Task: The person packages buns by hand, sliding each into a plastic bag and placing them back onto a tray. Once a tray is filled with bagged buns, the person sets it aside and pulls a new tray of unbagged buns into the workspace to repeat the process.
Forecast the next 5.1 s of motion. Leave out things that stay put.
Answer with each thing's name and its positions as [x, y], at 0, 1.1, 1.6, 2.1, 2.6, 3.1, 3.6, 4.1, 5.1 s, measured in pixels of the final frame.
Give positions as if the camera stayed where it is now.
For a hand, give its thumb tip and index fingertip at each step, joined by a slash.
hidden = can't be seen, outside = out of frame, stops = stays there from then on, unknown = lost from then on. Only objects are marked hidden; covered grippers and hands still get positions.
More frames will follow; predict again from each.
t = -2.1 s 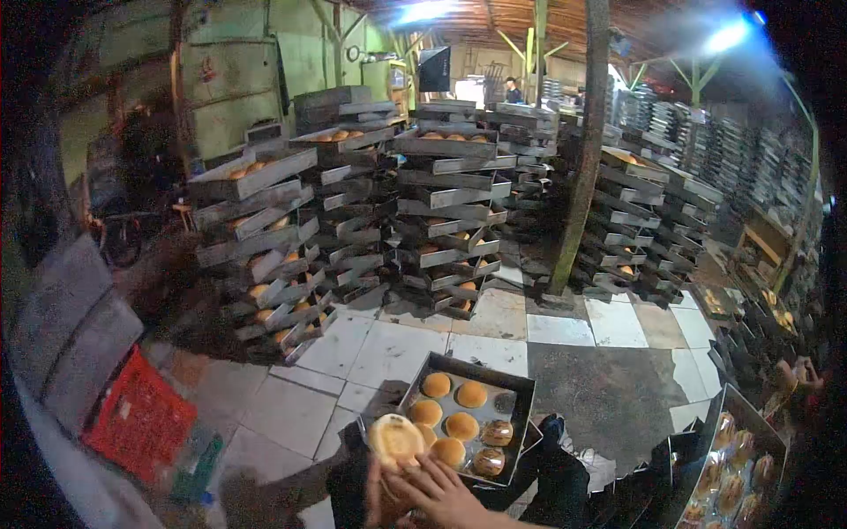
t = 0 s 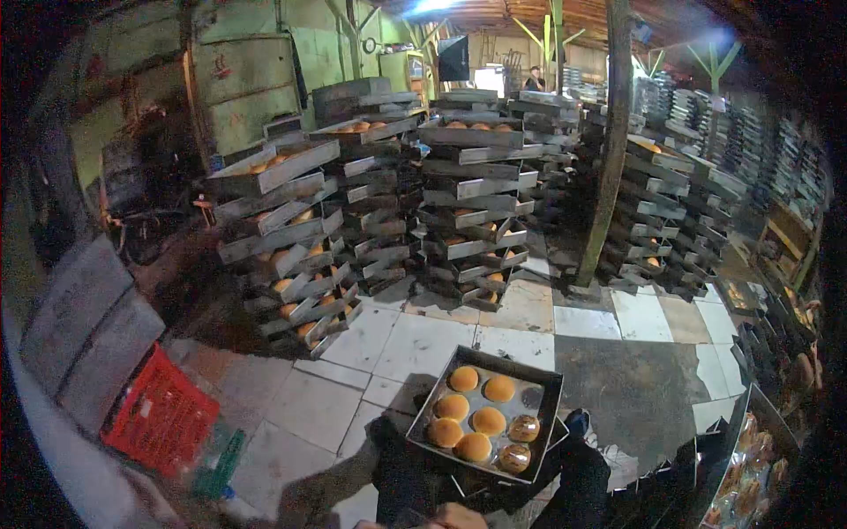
round golden bun: [499, 389] [499, 389] [499, 389] [499, 389] [496, 385] [499, 392] [494, 465] [420, 474] [381, 468]
clear printed plastic bag: hidden hidden hidden [484, 488] [434, 469] [450, 463] [440, 462] [386, 467] [380, 470]
left hand: outside [416, 511]/[418, 511] outside/[490, 506] [452, 467]/[454, 471] [428, 428]/[429, 432] [433, 424]/[431, 425] [409, 452]/[403, 441] [412, 453]/[429, 441] [366, 466]/[391, 454]
right hand: [432, 526]/[444, 527] [496, 521]/[492, 511] outside/[495, 519] [509, 452]/[508, 457] [504, 380]/[505, 372] [507, 366]/[495, 374] [517, 467]/[531, 447] outside/[463, 498] outside

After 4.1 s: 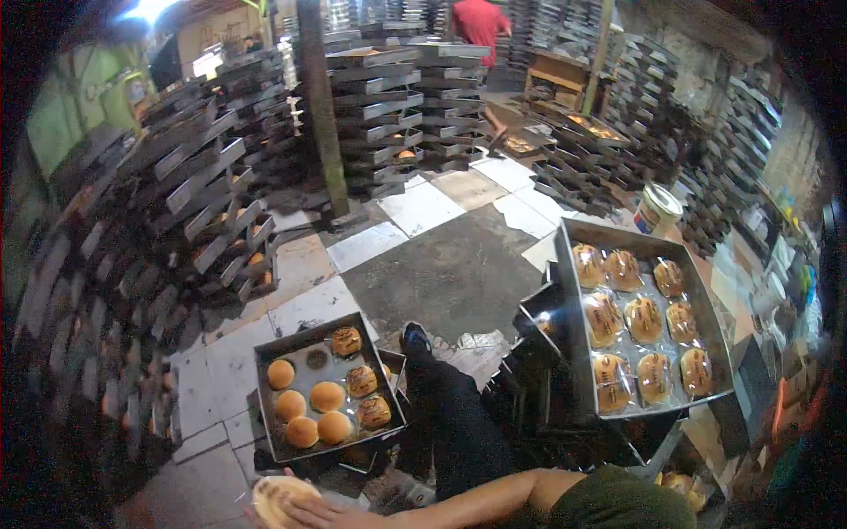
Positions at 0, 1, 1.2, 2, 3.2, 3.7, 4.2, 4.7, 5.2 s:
round golden bun: [283, 503] [283, 503] [341, 484] hidden [308, 344] [308, 344] [308, 344] [308, 344] [300, 353]
clear printed plastic bag: [283, 500] [293, 499] [349, 480] hidden [308, 344] [308, 344] [308, 344] [308, 344] [300, 353]
clear printed plastic bag: hidden hidden hidden hidden hidden [402, 500] [343, 479] [257, 438] [257, 454]
left hand: [241, 500]/[248, 477] [250, 522]/[255, 498] outside/[286, 520] outside outside [401, 511]/[381, 490] [300, 483]/[304, 482] [251, 456]/[261, 463] [250, 481]/[252, 476]
right hand: outside/[286, 527] outside [318, 509]/[299, 467] outside [379, 468]/[369, 458] [424, 499]/[411, 488] [365, 440]/[369, 442] [316, 361]/[324, 350] [301, 357]/[289, 340]

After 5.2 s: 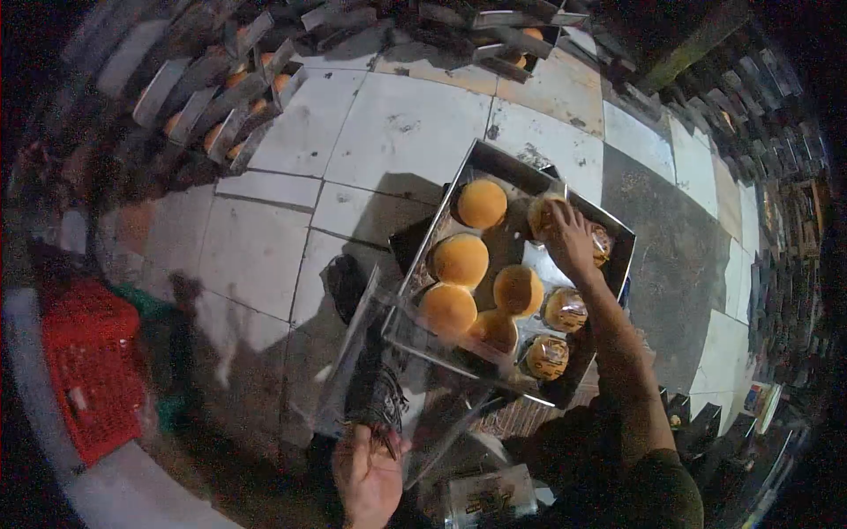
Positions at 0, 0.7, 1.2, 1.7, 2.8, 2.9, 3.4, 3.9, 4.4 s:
round golden bun: [517, 290] [516, 299] [634, 381] outside outside outside outside outside outside
clear printed plastic bag: [394, 384] [419, 406] [530, 468] outside outside outside outside outside outside
left hand: [350, 434]/[362, 428] [370, 431]/[388, 430] [462, 464]/[459, 451] outside outside outside outside outside outside
right hand: [549, 229]/[555, 193] [514, 289]/[516, 267] [694, 391]/[667, 358] outside outside outside outside outside outside

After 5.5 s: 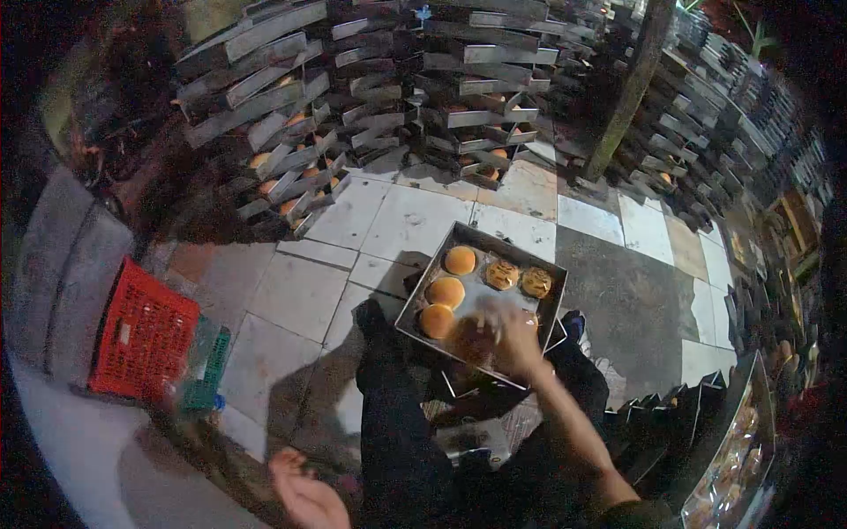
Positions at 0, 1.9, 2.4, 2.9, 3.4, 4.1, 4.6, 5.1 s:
round golden bun: [476, 339] [491, 301] stops
round golden bun: hidden [476, 335] [549, 377] [448, 416] [414, 406] [507, 440] [400, 460] [393, 404]
clear printed plastic bag: [476, 339] [491, 301] stops
clear printed plastic bag: hidden [437, 338] [514, 375] [449, 419] [420, 414] [482, 434] [402, 449] [388, 398]
left hand: [271, 466]/[281, 453] [411, 340]/[420, 343] [421, 372]/[394, 355] [383, 392]/[420, 362] [357, 381]/[400, 361] [387, 424]/[410, 406] [381, 440]/[383, 436] [358, 386]/[355, 383]
right hand: [494, 329]/[495, 300] [482, 327]/[473, 337] [533, 383]/[533, 364] [441, 478]/[460, 423] [471, 438]/[470, 430] [476, 451]/[491, 388] [419, 432]/[423, 426] [422, 372]/[427, 375]

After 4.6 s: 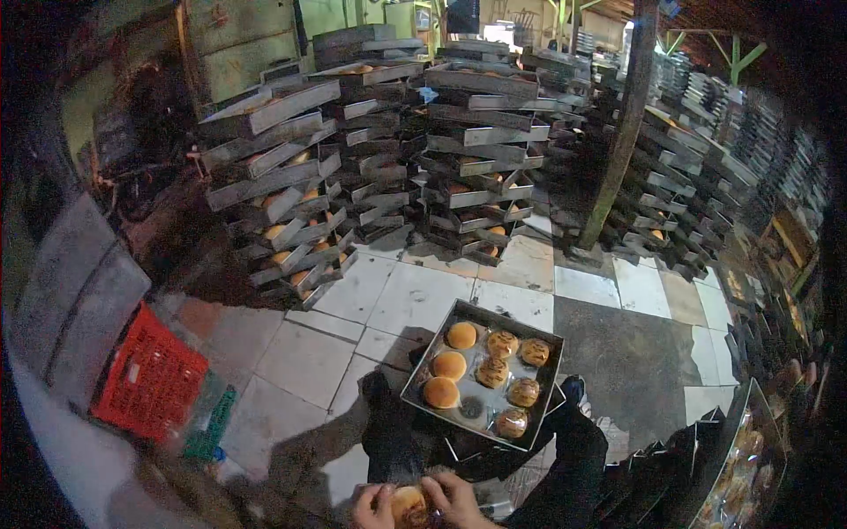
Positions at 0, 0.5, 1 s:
round golden bun: [409, 507] [399, 452] [401, 513]
clear printed plastic bag: [409, 500] [399, 452] [401, 513]
left hand: [391, 491]/[392, 489] [371, 441]/[369, 439] [332, 517]/[338, 515]
right hand: [425, 486]/[429, 480] [429, 430]/[433, 433] [417, 524]/[414, 496]

